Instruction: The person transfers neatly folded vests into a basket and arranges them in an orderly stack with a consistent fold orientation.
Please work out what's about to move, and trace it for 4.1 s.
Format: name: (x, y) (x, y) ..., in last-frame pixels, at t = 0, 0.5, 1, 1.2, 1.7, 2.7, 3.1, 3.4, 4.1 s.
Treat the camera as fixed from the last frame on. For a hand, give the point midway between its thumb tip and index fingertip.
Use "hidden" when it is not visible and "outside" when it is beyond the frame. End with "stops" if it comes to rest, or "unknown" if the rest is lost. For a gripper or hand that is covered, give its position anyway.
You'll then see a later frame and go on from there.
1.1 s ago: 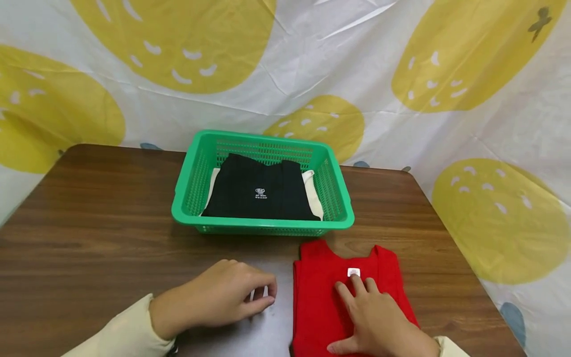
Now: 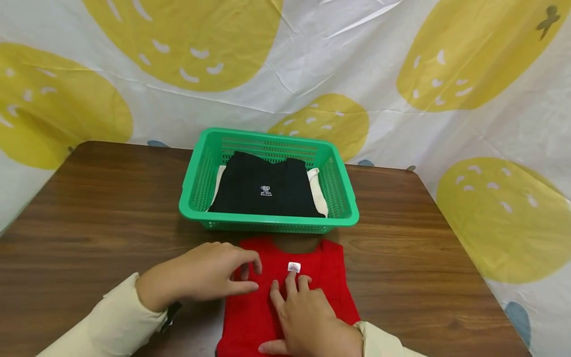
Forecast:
left hand: (254, 277) (239, 271) (228, 263) (225, 264) (226, 267) (240, 270) (238, 278) (240, 277) unknown
right hand: (267, 309) (261, 307) (316, 264) (317, 255) (315, 255) (306, 281) (311, 287) (310, 284) unknown

